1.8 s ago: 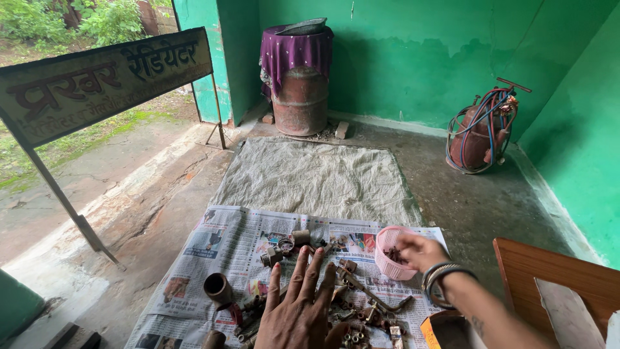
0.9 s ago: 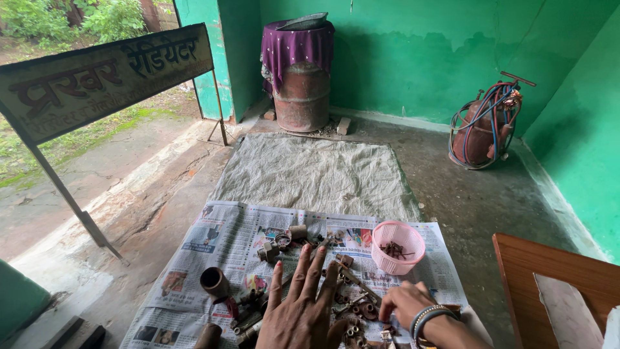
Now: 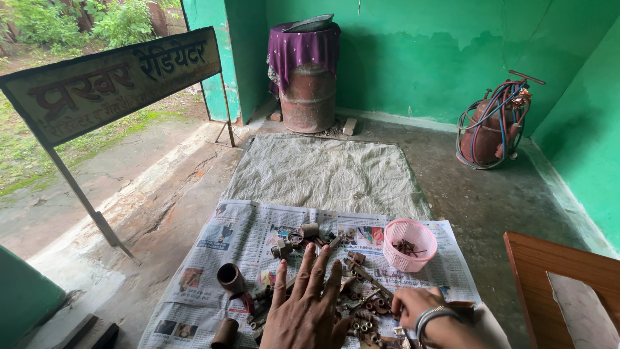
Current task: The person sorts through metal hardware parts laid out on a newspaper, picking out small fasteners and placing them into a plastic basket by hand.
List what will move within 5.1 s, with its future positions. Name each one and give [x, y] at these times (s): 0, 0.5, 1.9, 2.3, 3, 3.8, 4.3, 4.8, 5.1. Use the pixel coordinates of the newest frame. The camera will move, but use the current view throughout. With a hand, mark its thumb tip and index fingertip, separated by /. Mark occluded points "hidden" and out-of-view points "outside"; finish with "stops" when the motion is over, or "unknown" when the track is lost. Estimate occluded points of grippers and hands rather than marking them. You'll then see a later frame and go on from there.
thin rusty nail: [400, 312] [419, 250] hidden hidden hidden hidden hidden hidden hidden
small rusty screw: hidden hidden hidden hidden hidden hidden hidden [358, 307] [364, 281]
left hand: [349, 326]/[337, 264] [342, 324]/[329, 265] [386, 328]/[371, 271] [393, 332]/[374, 273] [376, 327]/[362, 272] [360, 318]/[344, 264] [359, 309]/[345, 259] [364, 309]/[349, 259] [363, 315]/[349, 259]
right hand: [404, 319]/[399, 312] [422, 244]/[421, 238] [390, 295]/[391, 301] [382, 294]/[384, 289] [372, 298]/[376, 295] [365, 317]/[367, 314] [366, 320]/[366, 312] [372, 316]/[368, 311] [371, 289]/[366, 281]

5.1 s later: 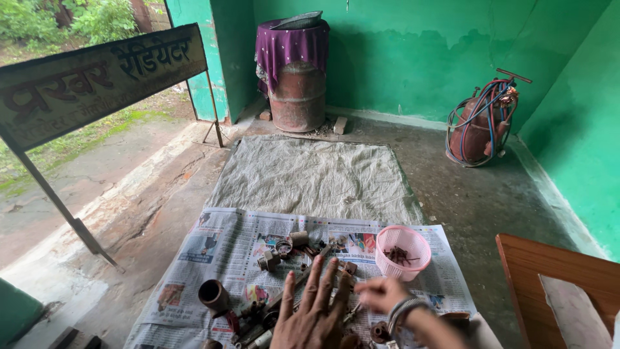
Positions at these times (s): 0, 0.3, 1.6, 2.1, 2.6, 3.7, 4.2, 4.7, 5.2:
small rusty screw: [358, 293] [391, 249] hidden hidden hidden hidden hidden hidden hidden
small rusty nail: hidden hidden hidden hidden [349, 332] [395, 249] hidden hidden hidden
left hand: [358, 336]/[342, 276] [361, 339]/[345, 278] outside/[339, 287] outside/[313, 313] outside/[314, 320] [362, 345]/[345, 288] [348, 327]/[346, 290] outside/[341, 294] outside/[311, 317]
right hand: [365, 301]/[360, 293] [393, 240]/[389, 236] [362, 318]/[355, 315] [377, 319]/[360, 321] outside/[353, 340] [398, 253]/[396, 240] [392, 268]/[395, 241] [378, 295]/[366, 269] [378, 305]/[369, 297]

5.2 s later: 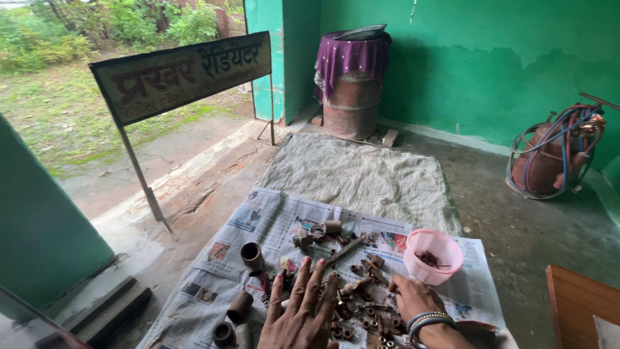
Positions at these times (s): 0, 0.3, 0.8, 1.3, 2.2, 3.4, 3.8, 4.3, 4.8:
slender metal nail: hidden [385, 299] [386, 297] [388, 288] [425, 251] hidden hidden hidden hidden
dark rusty nail: hidden hidden hidden hidden hidden hidden hidden [332, 241] [378, 234]
left hand: [336, 344]/[334, 274] outside/[327, 280] [341, 346]/[338, 277] [356, 338]/[353, 268] [364, 324]/[356, 263] [314, 295]/[307, 258] [302, 282]/[302, 254] [307, 273]/[305, 238] [327, 262]/[324, 217]
right hand: [400, 294]/[393, 286] [393, 310]/[388, 298] [389, 298]/[383, 282] [388, 293]/[381, 280] [439, 244]/[441, 236] [350, 258]/[343, 250] [361, 246]/[345, 235] [343, 243]/[329, 237] [374, 237]/[379, 223]

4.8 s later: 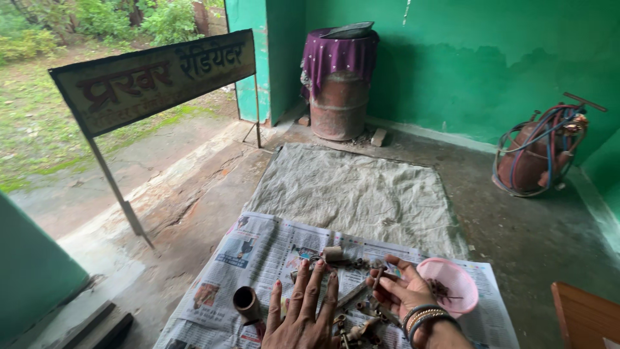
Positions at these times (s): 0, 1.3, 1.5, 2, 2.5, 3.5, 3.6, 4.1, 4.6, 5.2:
long flat metal file: [349, 296] [349, 296] [349, 296] [349, 296] [349, 296] [349, 296] [349, 296] [349, 296] [349, 296] [336, 318]
tapered brass fitting: [361, 330] [361, 330] [361, 330] [361, 330] [361, 326] hidden hidden [377, 333] stops
dark rusty nail: [388, 275] [447, 281] [434, 289] hidden hidden hidden hidden hidden hidden hidden
left hand: [340, 329]/[334, 275] [348, 338]/[344, 276] [352, 342]/[347, 277] [350, 348]/[351, 289] outside/[339, 306] outside/[302, 315] outside/[302, 317] outside/[296, 317] outside/[298, 311] outside/[286, 304]
right hand: [385, 280]/[388, 261] [449, 282]/[449, 269] [444, 282]/[443, 269] [392, 313]/[383, 307] [385, 333]/[364, 310] outside outside/[339, 343] outside outside/[327, 343] [325, 319]/[317, 318]

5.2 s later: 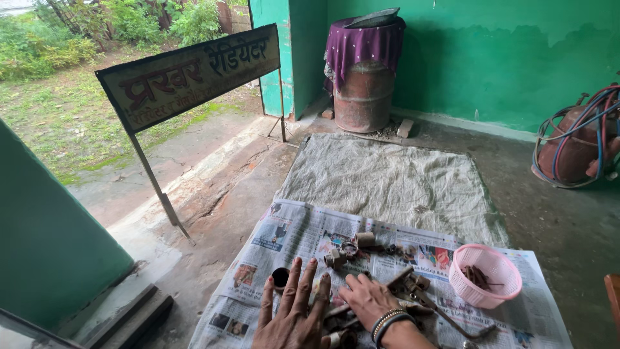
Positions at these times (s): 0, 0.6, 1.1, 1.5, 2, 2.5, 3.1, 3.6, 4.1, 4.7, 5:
long flat metal file: [373, 291] [367, 270] stops
cylindrical metal fitting with white band: [336, 338] [346, 319] [353, 306] [357, 297] [388, 254] stops
tiny metal fastener: hidden hidden hidden hidden hidden hidden [365, 329] [400, 278] [423, 281] [484, 258] hidden
left hand: [337, 336]/[325, 275] [334, 328]/[328, 268] [342, 320]/[338, 267] [348, 326]/[340, 274] [352, 339]/[351, 276] [357, 335]/[358, 276] [373, 333]/[367, 283] outside/[385, 281] outside/[420, 284] outside/[450, 292] outside/[457, 290]
right hand: [360, 295]/[351, 295] [370, 269]/[360, 264] [333, 331]/[328, 319] [358, 305]/[359, 291] [395, 289]/[384, 283] [392, 310]/[377, 293] [357, 343]/[366, 347] [399, 285]/[402, 279] [425, 287]/[424, 281] [485, 261]/[481, 256] [500, 250]/[495, 244]

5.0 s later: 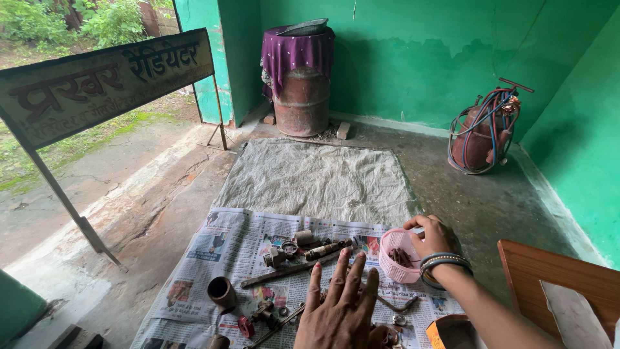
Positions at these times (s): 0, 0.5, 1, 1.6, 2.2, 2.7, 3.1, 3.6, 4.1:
left hand: [389, 331]/[370, 274] [388, 315]/[367, 259] [353, 321]/[334, 262] [337, 342]/[319, 278] [328, 332]/[312, 276] [312, 336]/[309, 279] [303, 328]/[304, 282] [304, 329]/[304, 286] [300, 332]/[303, 288]
right hand: [411, 234]/[407, 229] [402, 236]/[397, 231] [372, 272]/[366, 266] [353, 301]/[343, 285] [363, 290]/[345, 286] [351, 304]/[337, 300] [347, 321]/[331, 317] [344, 304]/[335, 299] [354, 294]/[331, 287]

